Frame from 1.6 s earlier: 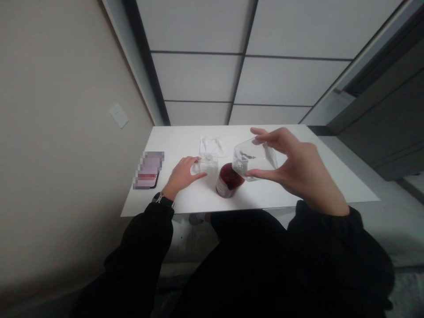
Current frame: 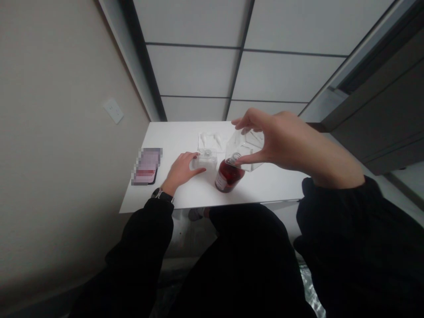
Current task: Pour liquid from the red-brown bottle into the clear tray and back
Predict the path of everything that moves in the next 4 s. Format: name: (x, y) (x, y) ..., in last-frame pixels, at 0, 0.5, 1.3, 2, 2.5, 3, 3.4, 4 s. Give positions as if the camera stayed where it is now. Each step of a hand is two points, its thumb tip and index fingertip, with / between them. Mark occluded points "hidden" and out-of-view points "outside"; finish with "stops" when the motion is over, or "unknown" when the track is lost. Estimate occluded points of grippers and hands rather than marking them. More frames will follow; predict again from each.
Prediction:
clear plastic tray: (245, 148) (244, 149) (242, 148) (241, 148) (242, 148) (255, 150) (264, 159) (228, 156)
right hand: (234, 163)/(232, 130) (234, 163)/(230, 130) (225, 163)/(227, 132) (220, 164)/(225, 132) (223, 162)/(227, 131) (243, 163)/(252, 134) (263, 173)/(270, 145) (227, 167)/(229, 150)

